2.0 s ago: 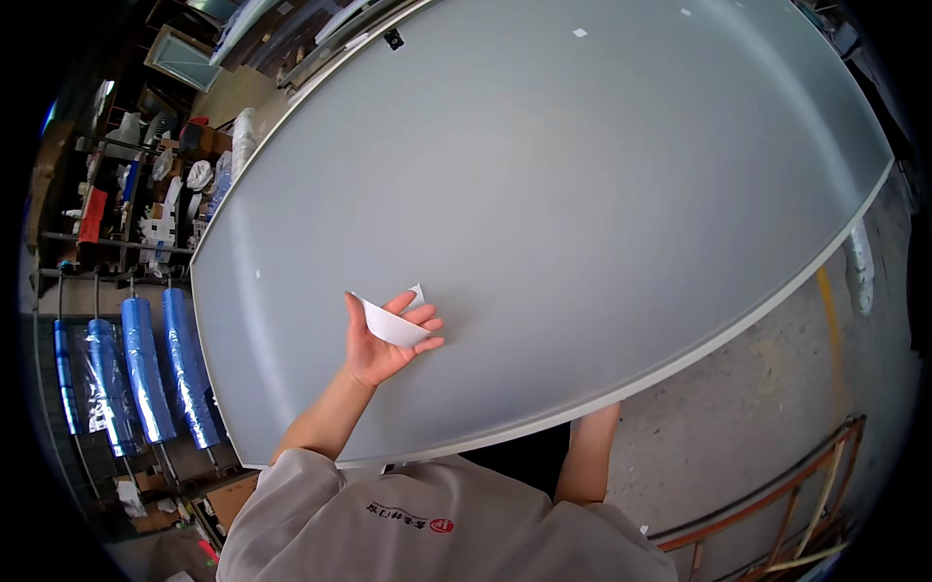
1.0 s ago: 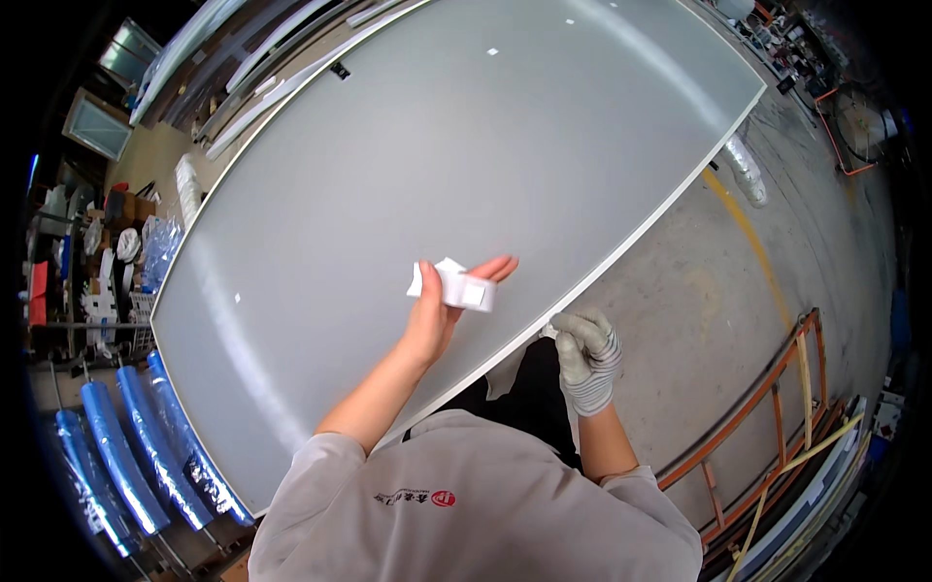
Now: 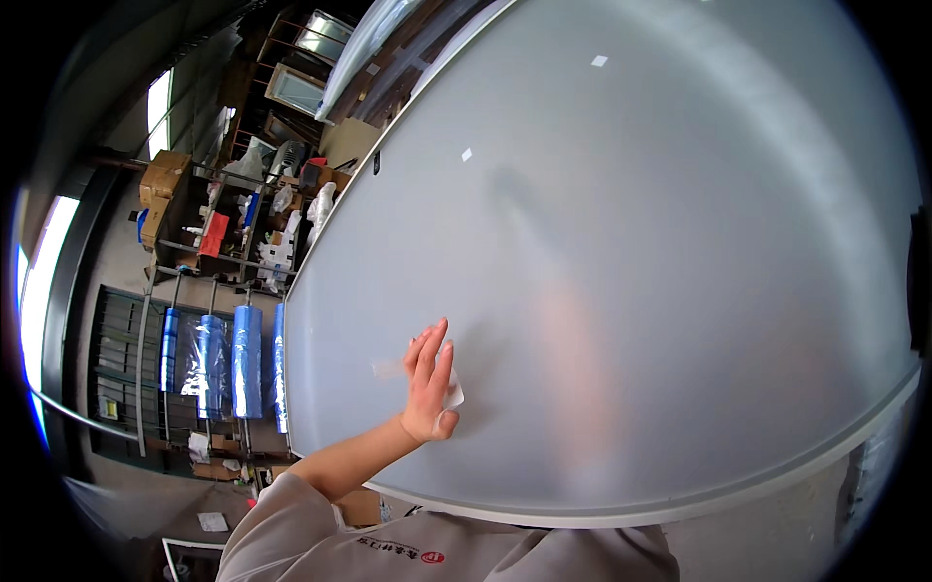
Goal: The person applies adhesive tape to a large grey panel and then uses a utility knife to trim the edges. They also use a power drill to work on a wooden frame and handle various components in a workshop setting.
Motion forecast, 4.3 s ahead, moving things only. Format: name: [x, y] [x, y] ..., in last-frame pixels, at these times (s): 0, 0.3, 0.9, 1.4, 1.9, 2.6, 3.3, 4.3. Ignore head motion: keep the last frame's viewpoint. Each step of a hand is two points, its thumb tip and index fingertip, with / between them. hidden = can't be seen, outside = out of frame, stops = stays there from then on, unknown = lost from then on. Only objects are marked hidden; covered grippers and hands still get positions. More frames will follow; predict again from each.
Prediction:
white backing paper strip: [449, 390] [450, 387] [406, 368] [332, 353] [217, 398] [233, 389] [283, 381] [322, 295]
small white square adhesive pad: hidden hidden hidden [378, 337] [261, 397] [273, 390] hidden hidden
small white square adhesive pad: [466, 154] [466, 154] hidden hidden [513, 377] [486, 371] hidden hidden
left hand: [455, 412]/[451, 341] [451, 412]/[442, 334] [452, 412]/[458, 337] [330, 314]/[415, 295] [237, 365]/[274, 358] [250, 367]/[290, 345] [298, 406]/[339, 334] [354, 290]/[356, 288]
right hand: [610, 386]/[612, 383] [598, 385]/[598, 383] [595, 406]/[590, 399] [636, 558]/[665, 547] [277, 432]/[254, 424] [292, 422]/[282, 403] [309, 419]/[293, 387] [440, 326]/[455, 299]

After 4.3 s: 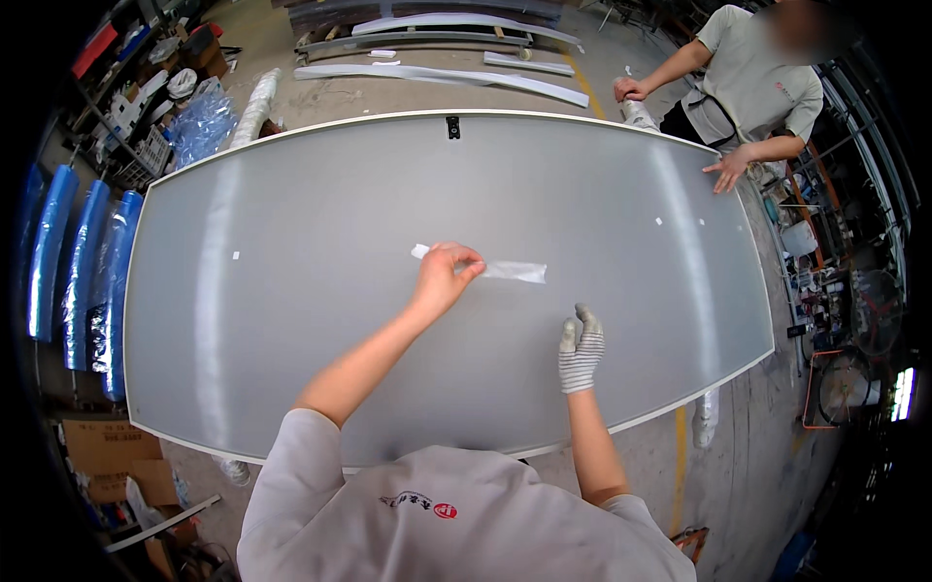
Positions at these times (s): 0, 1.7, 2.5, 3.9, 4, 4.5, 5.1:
white backing paper strip: [489, 268] [435, 157] stops
left hand: [480, 266]/[477, 263] [441, 166]/[426, 150] [445, 372]/[450, 356] [263, 470]/[268, 471] [250, 455]/[250, 452] [250, 395]/[240, 385] [241, 401]/[237, 391]
right hand: [566, 323]/[581, 309] [555, 330]/[574, 309] [549, 319]/[570, 301] [428, 431]/[434, 391] [404, 433]/[409, 396] [398, 437]/[399, 402] [421, 432]/[429, 395]

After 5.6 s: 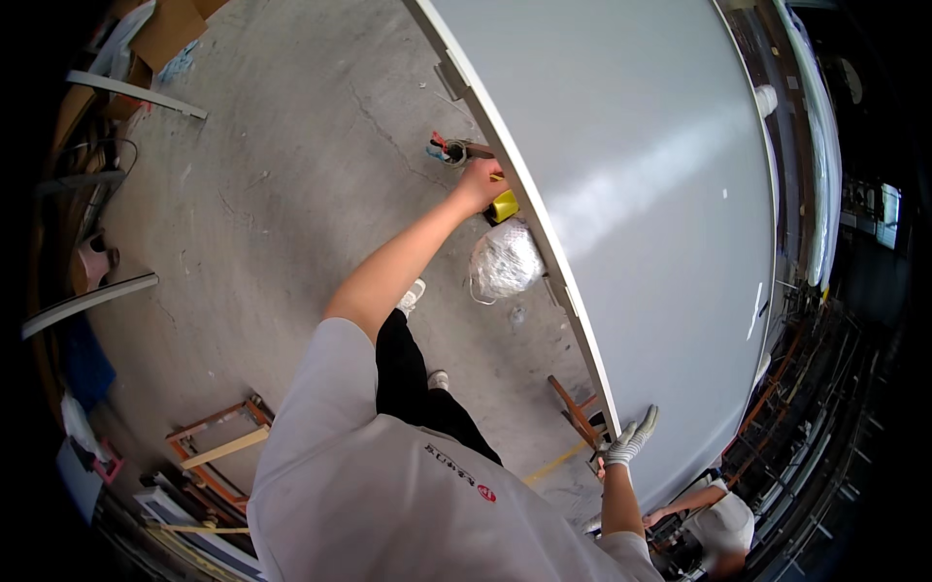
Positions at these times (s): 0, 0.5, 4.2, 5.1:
left hand: [514, 180]/[514, 176] [463, 257]/[465, 256] unknown
right hand: [636, 421]/[655, 408] [617, 414]/[613, 414] [464, 18]/[443, 36] outside

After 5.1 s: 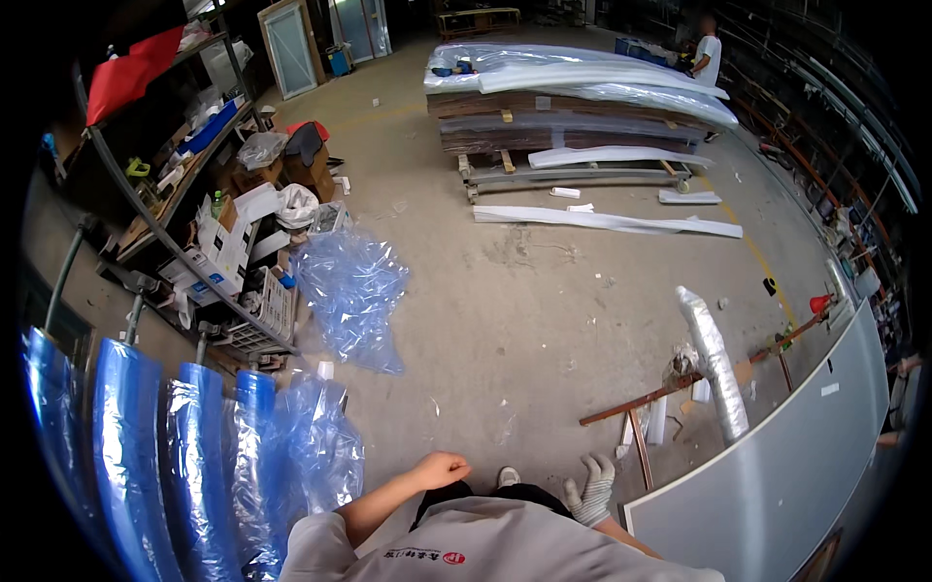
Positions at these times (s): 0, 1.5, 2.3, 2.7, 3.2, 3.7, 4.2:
blue cordless drill: [453, 68] [453, 68] [453, 68] [453, 69] [443, 61] [436, 93] [451, 100]
green and orange screwdriver: hidden [471, 66] [475, 70] [464, 67] [452, 59] [444, 93] [456, 99]
left hand: [466, 474]/[461, 474] [425, 150]/[422, 152] [481, 86]/[476, 89] [462, 84]/[459, 85] [443, 80]/[446, 80] [429, 110]/[436, 112] [440, 119]/[442, 122]
right hand: [566, 482]/[586, 459] [508, 171]/[513, 174] [463, 200]/[466, 208] [466, 184]/[467, 189] [463, 202]/[463, 210] [470, 176]/[472, 180] [444, 205]/[445, 212]

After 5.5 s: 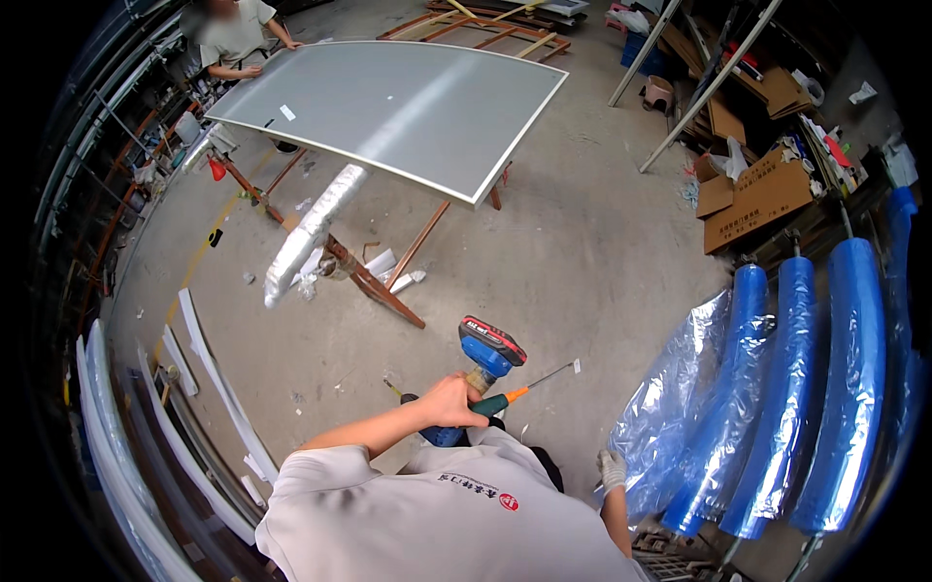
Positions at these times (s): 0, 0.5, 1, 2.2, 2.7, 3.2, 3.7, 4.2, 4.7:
blue cordless drill: [472, 381] [565, 204] [617, 93] [726, 108] [764, 93] [757, 79] stops
green and orange screwdriver: [514, 394] [614, 187] [646, 82] [736, 84] [735, 74] [749, 76] [744, 71] [772, 125] [774, 143]
left hand: [479, 423]/[468, 413] [573, 244]/[560, 243] [614, 110]/[614, 113] [719, 101]/[720, 100] [720, 84]/[719, 85] [737, 86]/[734, 87] [739, 88]/[735, 87] [744, 108]/[742, 103] [740, 105]/[736, 102]
right hand: [600, 452]/[598, 454] [626, 400]/[624, 406] [633, 151]/[629, 155] [722, 115]/[720, 119] [761, 92]/[762, 95] [755, 74]/[752, 77] [742, 83]/[737, 84] [762, 133]/[760, 135] [777, 151]/[776, 157]

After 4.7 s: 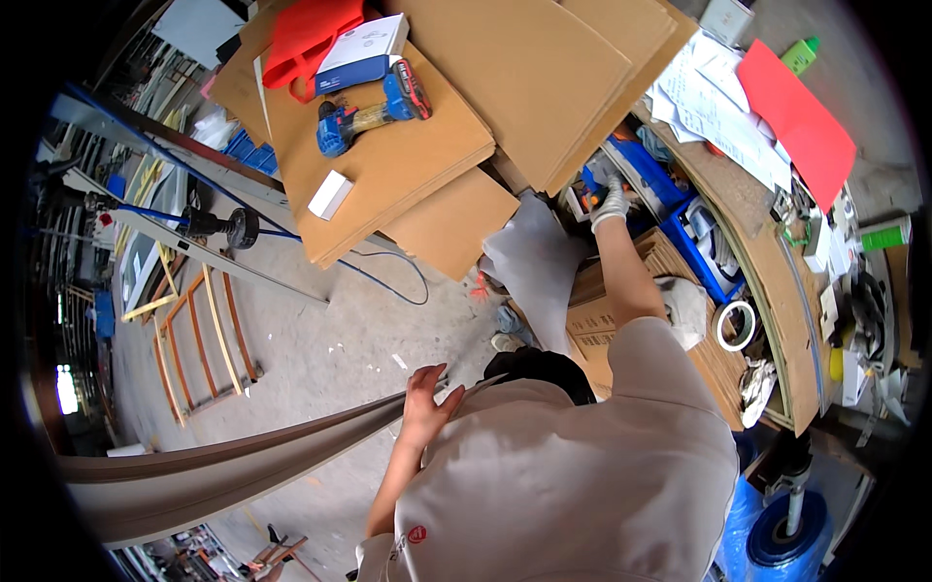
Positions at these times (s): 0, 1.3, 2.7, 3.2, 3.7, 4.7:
left hand: [462, 392]/[445, 367] outside unknown
right hand: [608, 176]/[609, 181] [472, 351]/[480, 332] [303, 464]/[302, 459] [299, 470]/[300, 464] [292, 492]/[292, 486] [312, 554]/[314, 551]

